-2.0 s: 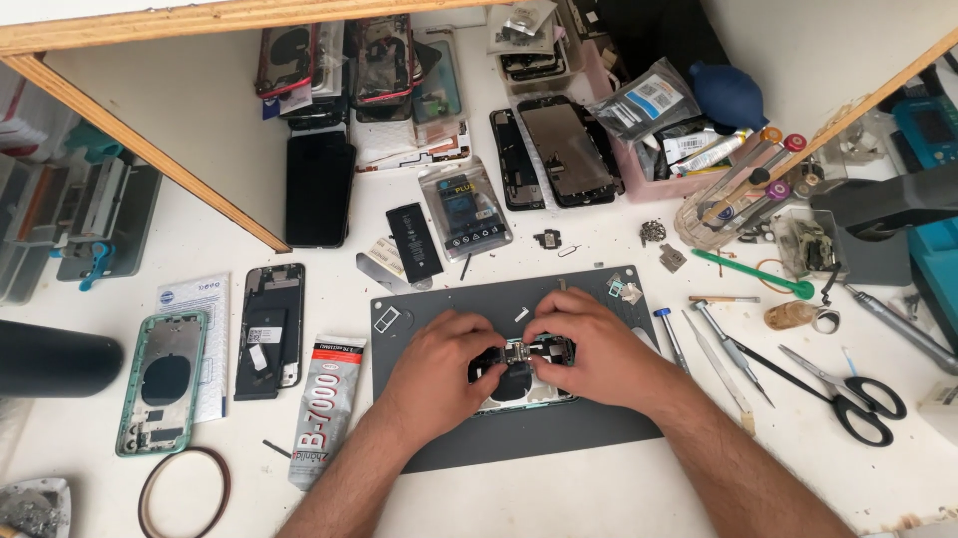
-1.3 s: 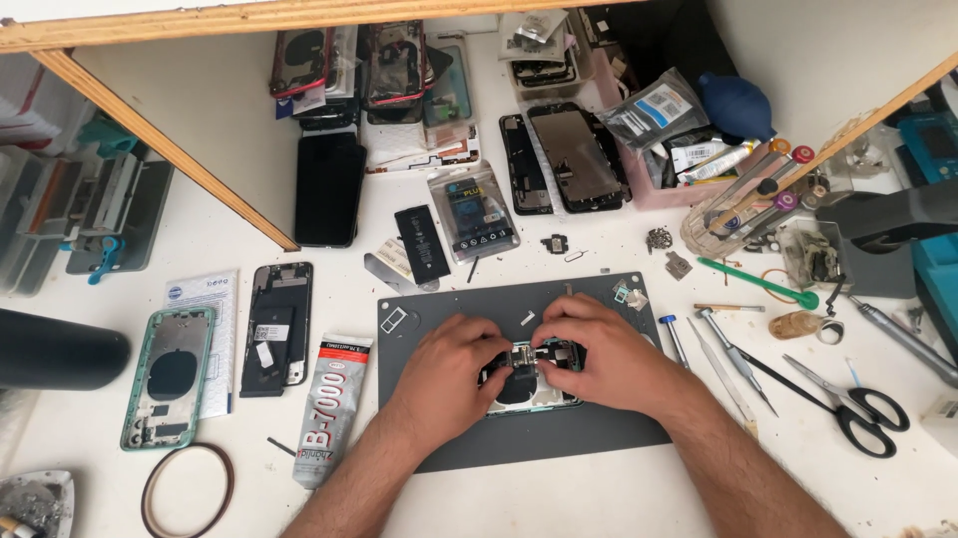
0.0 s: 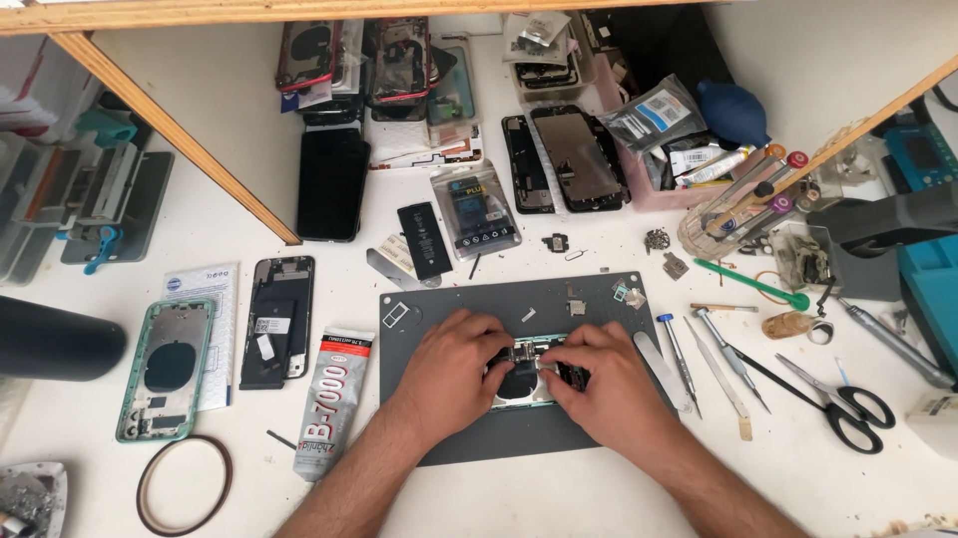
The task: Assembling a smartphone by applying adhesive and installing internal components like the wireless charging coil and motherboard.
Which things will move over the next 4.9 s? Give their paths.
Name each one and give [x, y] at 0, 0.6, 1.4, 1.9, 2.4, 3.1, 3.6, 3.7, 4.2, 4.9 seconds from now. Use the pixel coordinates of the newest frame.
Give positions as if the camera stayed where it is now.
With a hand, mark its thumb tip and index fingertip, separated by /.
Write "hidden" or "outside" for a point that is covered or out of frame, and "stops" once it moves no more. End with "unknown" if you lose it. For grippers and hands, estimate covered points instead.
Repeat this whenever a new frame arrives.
silver tweezers: [718, 368] hidden hidden [574, 361] [571, 359] [566, 361] [722, 319] [720, 323] [708, 340] [708, 340]
left hand: [507, 363]/[508, 346] [504, 364]/[507, 348] [507, 365]/[509, 347] [506, 365]/[508, 348] [505, 365]/[509, 349] [506, 364]/[509, 351] [505, 366]/[506, 351] [505, 365]/[505, 351] [498, 365]/[493, 355] [500, 363]/[485, 362]
right hand: [547, 373]/[540, 358] [625, 345]/[623, 325] [697, 371]/[692, 360] [596, 369]/[574, 354] [585, 366]/[563, 353] [588, 368]/[568, 354] [726, 329]/[719, 314] [730, 328]/[721, 321] [549, 366]/[545, 358] [546, 359]/[551, 358]

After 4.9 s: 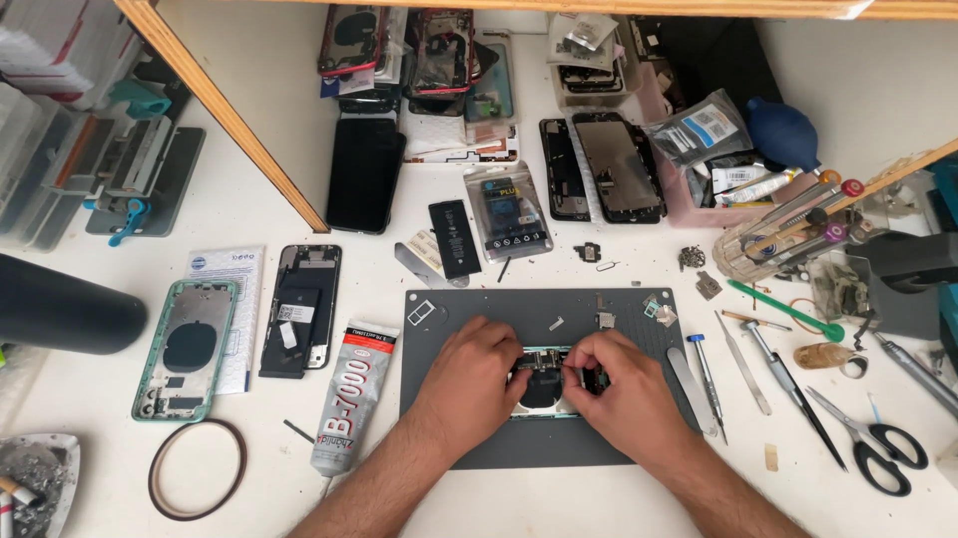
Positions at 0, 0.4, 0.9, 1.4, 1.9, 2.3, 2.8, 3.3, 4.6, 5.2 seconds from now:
mint green phone housing with components: [542, 386] [542, 386] [542, 386] [542, 386] [542, 386] [542, 386] [529, 385] [538, 387] [563, 457] [565, 460]
phone motherboard: [543, 360] [536, 359] [520, 360] [521, 361] [525, 361] [528, 360] [531, 361] [538, 362] [555, 418] [556, 418]
left hand: [525, 371]/[509, 368] [509, 387]/[509, 350] [488, 374]/[485, 363] [491, 371]/[479, 371] [490, 370]/[481, 367] [490, 372]/[483, 365] [467, 404]/[452, 402] [485, 417]/[479, 391] [546, 500]/[478, 337] [545, 500]/[486, 337]
right hand: [573, 370]/[579, 370] [559, 369]/[564, 358] [526, 368]/[524, 352] [526, 367]/[531, 355] [526, 370]/[527, 355] [530, 371]/[534, 351] [540, 380]/[530, 343] [553, 432]/[538, 351] [571, 429]/[555, 401] [584, 432]/[557, 411]

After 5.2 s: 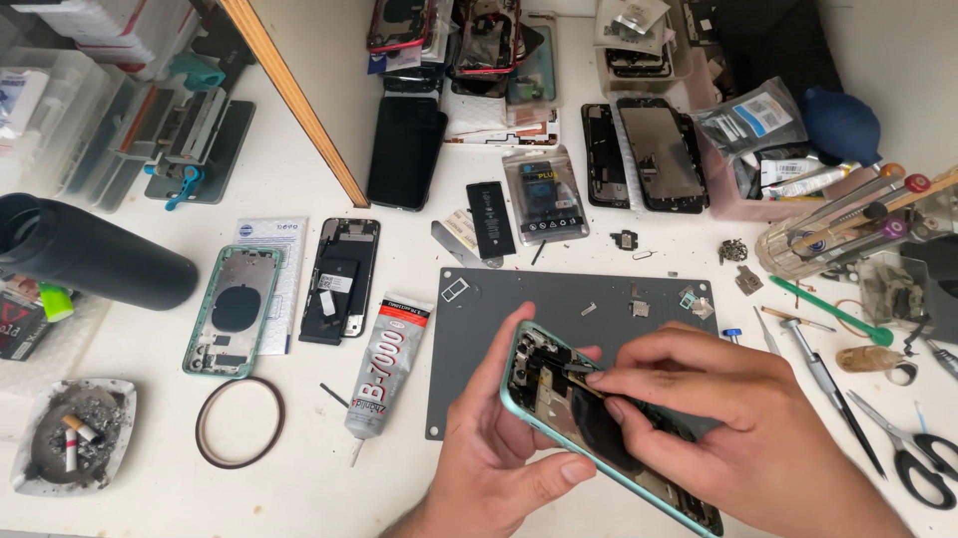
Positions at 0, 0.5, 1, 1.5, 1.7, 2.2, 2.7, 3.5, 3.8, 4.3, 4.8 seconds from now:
mint green phone housing with components: [602, 429] [607, 433] [606, 447] [601, 443] [600, 443] [598, 441] [596, 437] [606, 435] [606, 435] [564, 431] [515, 424]
phone motherboard: [593, 390] [600, 395] [607, 404] [604, 410] [604, 411] [604, 412] [604, 408] [624, 420] [623, 420] [585, 414] [541, 410]
small camera module with flex cable: hidden hidden hidden hidden hidden hidden hidden [589, 359] [594, 358] [614, 315] [565, 288]
left hand: [583, 462]/[526, 308] [591, 470]/[532, 311] [575, 479]/[551, 315] [558, 467]/[547, 317] [555, 469]/[548, 318] [557, 471]/[553, 319] [551, 460]/[549, 320] [574, 455]/[567, 318] [573, 453]/[566, 316] [521, 431]/[521, 322] [467, 408]/[485, 329]
right hand: [620, 406]/[595, 383] [619, 407]/[596, 380] [621, 411]/[607, 366] [614, 394]/[604, 367] [609, 389]/[603, 369] [604, 392]/[601, 376] [604, 386]/[600, 370] [590, 365]/[588, 363] [595, 361]/[592, 354] [631, 322]/[626, 311] [583, 287]/[579, 286]

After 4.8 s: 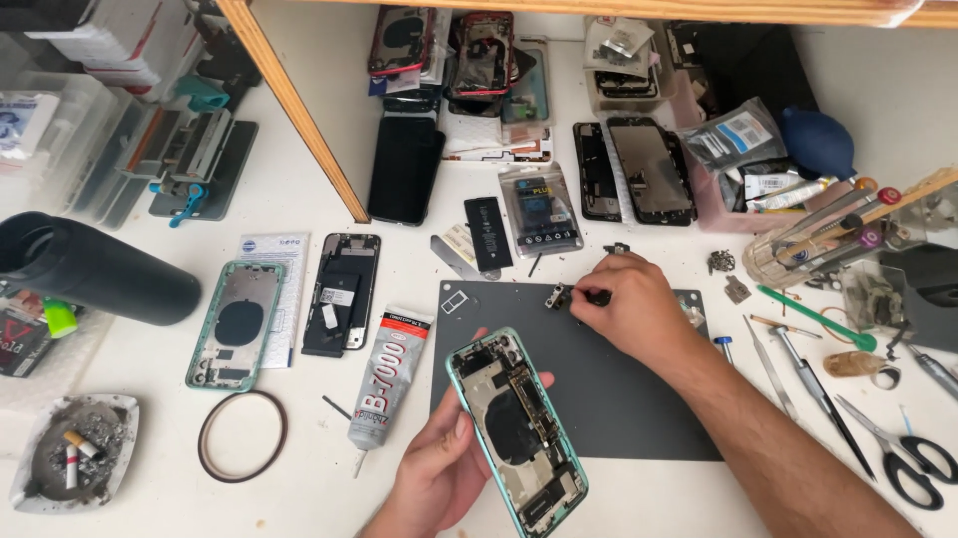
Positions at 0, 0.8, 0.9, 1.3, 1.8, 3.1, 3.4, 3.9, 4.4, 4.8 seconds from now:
mint green phone housing with components: [516, 429] [547, 432] [554, 433] [561, 435] [559, 430] [537, 422] [532, 431] [542, 427] [545, 421] [549, 422]
phone motherboard: [542, 415] [560, 406] [564, 405] [566, 403] [567, 402] [569, 413] [568, 427] [577, 424] [574, 417] [578, 415]
left hand: [470, 414]/[486, 338] [517, 453]/[491, 334] [524, 452]/[496, 334] [537, 457]/[507, 334] [541, 455]/[508, 334] [493, 415]/[498, 328] [529, 416]/[502, 349] [545, 407]/[520, 353] [535, 406]/[517, 353] [530, 407]/[518, 362]
right hand: [579, 297]/[575, 296] [573, 413]/[573, 391] [573, 416]/[568, 391] [573, 411]/[557, 397] [568, 404]/[562, 382] [579, 434]/[584, 418] [568, 428]/[574, 414] [567, 405]/[576, 396] [556, 407]/[569, 385] [556, 406]/[567, 388]

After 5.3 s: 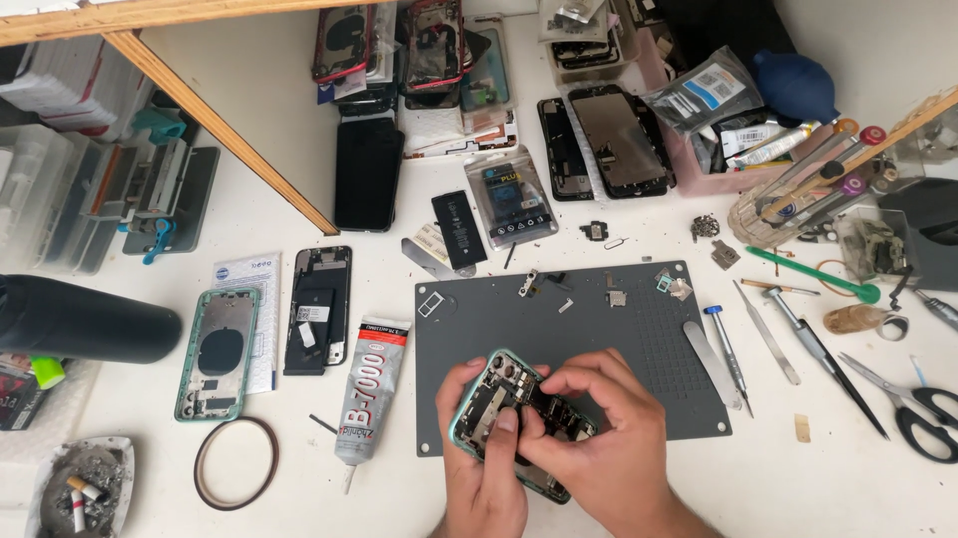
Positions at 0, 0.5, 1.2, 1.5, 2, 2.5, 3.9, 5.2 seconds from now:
mint green phone housing with components: [524, 424] [510, 419] [488, 410] [489, 410] [500, 412] [509, 410] [528, 351] [529, 349]
phone motherboard: [555, 414] [541, 402] [529, 397] [527, 396] [531, 399] [539, 400] [548, 336] [551, 336]
left hand: [503, 413]/[487, 365] [493, 402]/[460, 339] [492, 393]/[443, 339] [496, 394]/[451, 341] [497, 400]/[464, 345] [504, 400]/[479, 349] [479, 327]/[513, 287] [482, 333]/[519, 292]
right hand: [531, 407]/[543, 390] [538, 415]/[555, 379] [545, 417]/[544, 402] [551, 415]/[546, 401] [532, 414]/[537, 387] [526, 396]/[528, 374] [530, 340]/[529, 320] [533, 345]/[537, 326]

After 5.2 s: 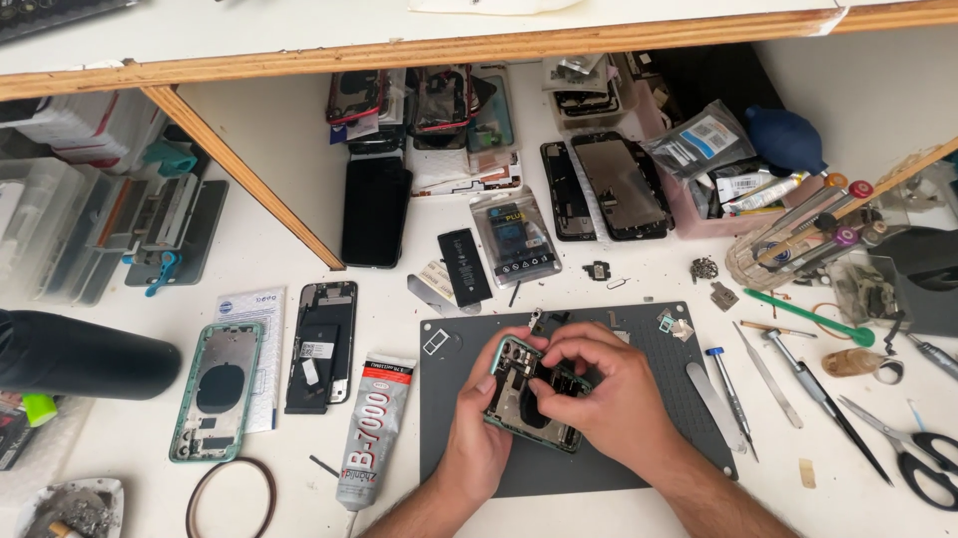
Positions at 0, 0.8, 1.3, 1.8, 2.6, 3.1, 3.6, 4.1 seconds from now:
left hand: [492, 377]/[527, 335] [513, 386]/[528, 335] [512, 372]/[518, 328] [490, 386]/[509, 324] [504, 384]/[518, 332] stops

